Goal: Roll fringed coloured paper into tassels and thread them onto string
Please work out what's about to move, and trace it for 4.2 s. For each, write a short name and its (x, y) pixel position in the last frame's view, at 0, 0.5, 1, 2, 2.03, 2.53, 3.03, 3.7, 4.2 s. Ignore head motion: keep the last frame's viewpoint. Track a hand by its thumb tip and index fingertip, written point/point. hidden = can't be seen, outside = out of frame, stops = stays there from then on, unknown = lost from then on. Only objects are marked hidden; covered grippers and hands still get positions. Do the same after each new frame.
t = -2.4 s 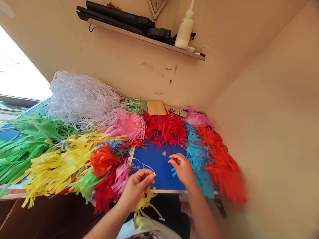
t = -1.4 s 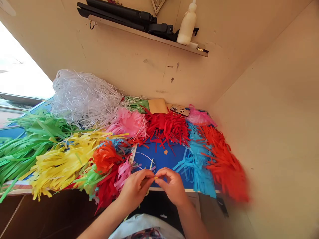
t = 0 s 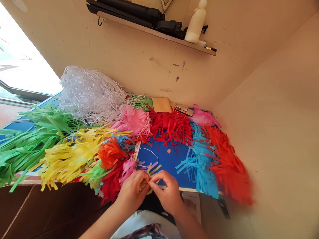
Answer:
yellow paper tassel: (149, 183) (123, 186) (143, 186) (144, 192) (144, 192) (131, 194) (131, 177) stops
white string: (151, 152) (149, 150) (147, 158) (146, 155) (145, 154) (157, 162) (145, 152) stops
left hand: (146, 181)/(146, 184) (126, 166)/(123, 163) (144, 168)/(141, 164) (147, 171)/(144, 169) (148, 170)/(144, 169) (136, 164)/(139, 164) (40, 131)/(37, 131) (50, 131)/(46, 128) (46, 126)/(44, 124)
right hand: (155, 177)/(154, 177) (149, 166)/(148, 168) (155, 164)/(155, 169) (152, 167)/(151, 171) (152, 168)/(151, 171) (188, 161)/(184, 169) (148, 165)/(149, 167) (139, 166)/(141, 170) (137, 170)/(138, 175)

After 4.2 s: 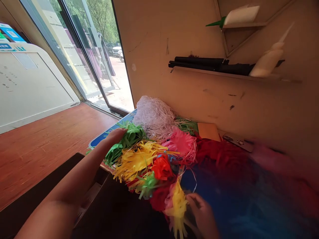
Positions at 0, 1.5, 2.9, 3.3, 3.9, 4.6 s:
light green fringed paper tassel: (125, 135) (235, 191) (223, 195) (239, 209) (221, 198) (214, 198)
left hand: (129, 132)/(128, 130) (235, 199)/(247, 192) (205, 177)/(207, 174) (217, 196)/(229, 197) (206, 199)/(214, 198) (198, 201)/(208, 194)
right hand: (187, 195)/(185, 201) (238, 194)/(231, 186) (253, 211)/(244, 207) (254, 226)/(243, 211) unknown

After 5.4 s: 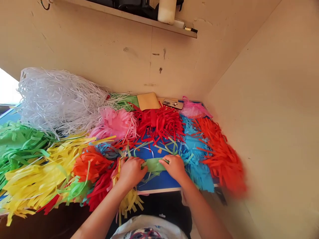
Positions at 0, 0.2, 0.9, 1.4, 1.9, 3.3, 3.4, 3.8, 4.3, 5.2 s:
left hand: (145, 164)/(144, 167) (147, 162)/(144, 169) (147, 163)/(149, 164) (147, 168)/(149, 167) (147, 167)/(150, 165) (145, 163)/(149, 164) (148, 165)/(150, 166) (145, 165)/(148, 165) (145, 163)/(147, 166) (145, 161)/(147, 162)
right hand: (160, 159)/(163, 164) (160, 160)/(163, 164) (166, 161)/(165, 157) (167, 160)/(165, 162) (160, 162)/(159, 163) (162, 163)/(162, 161) (162, 164)/(162, 164) (162, 164)/(161, 164) (159, 160)/(158, 162) (163, 158)/(162, 159)

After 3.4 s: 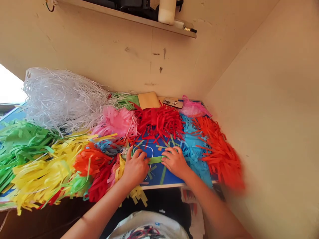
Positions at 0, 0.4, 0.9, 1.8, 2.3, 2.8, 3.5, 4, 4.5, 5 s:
light green fringed paper tassel: (156, 160) (155, 160) (153, 159) (155, 159) (153, 157) (155, 159) (155, 158) (154, 157) (169, 200) (151, 205)
left hand: (148, 162)/(150, 163) (146, 162)/(149, 162) (145, 160)/(147, 163) (146, 158)/(148, 159) (149, 159)/(152, 160) (146, 160)/(147, 161) (151, 160)/(153, 161) (150, 159)/(152, 162) (151, 171)/(158, 169) (151, 175)/(154, 176)
right hand: (162, 161)/(162, 161) (162, 161)/(161, 162) (159, 157)/(158, 160) (163, 156)/(162, 157) (156, 157)/(156, 157) (163, 157)/(164, 158) (158, 156)/(159, 158) (156, 158)/(157, 161) (158, 167)/(159, 176) (156, 175)/(158, 174)

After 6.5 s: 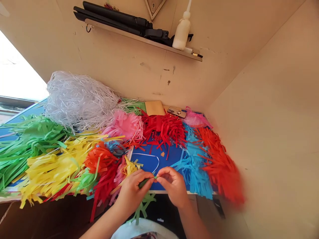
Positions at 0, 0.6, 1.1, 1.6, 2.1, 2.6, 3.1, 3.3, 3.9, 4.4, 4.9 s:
yellow paper tassel: (131, 169) (131, 169) (131, 169) (131, 169) (131, 169) (131, 169) (131, 169) (131, 169) outside outside outside
light green fringed paper tassel: (145, 199) (144, 201) (147, 192) (145, 193) (125, 198) (142, 204) (142, 203) (137, 201) outside outside outside
white string: (152, 156) (152, 156) (152, 156) (152, 156) (152, 159) (150, 175) (140, 166) (140, 173) outside outside (133, 203)
bunch of multicoloured strung tassels: (101, 171) (101, 171) (101, 171) (101, 171) (101, 171) (101, 171) (101, 171) (101, 171) (92, 226) (107, 226) outside
left hand: (153, 179)/(155, 180) (155, 188)/(154, 182) (150, 185)/(154, 186) (149, 186)/(147, 188) (131, 178)/(130, 178) (145, 177)/(142, 174) (146, 182)/(144, 180) (145, 195)/(141, 194) (127, 192)/(134, 186) outside (113, 172)/(119, 168)
right hand: (158, 177)/(158, 176) (155, 186)/(155, 185) (157, 183)/(156, 180) (155, 181)/(153, 182) (158, 171)/(157, 173) (157, 178)/(158, 184) (150, 180)/(150, 180) (146, 191)/(145, 191) outside outside outside

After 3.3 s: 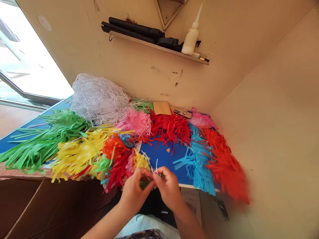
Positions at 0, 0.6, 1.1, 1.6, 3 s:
yellow paper tassel: (141, 161) (143, 226) outside outside hidden
light green fringed paper tassel: (146, 184) (128, 233) outside outside hidden
white string: (149, 161) (182, 225) (156, 230) (142, 187) outside
bunch of multicoloured strung tassels: (116, 161) (105, 212) (116, 218) outside outside
left hand: (152, 180)/(149, 179) (137, 176)/(143, 172) (158, 226)/(152, 225) (127, 157)/(131, 156) (112, 238)/outside
right hand: (154, 176)/(153, 177) outside outside outside outside

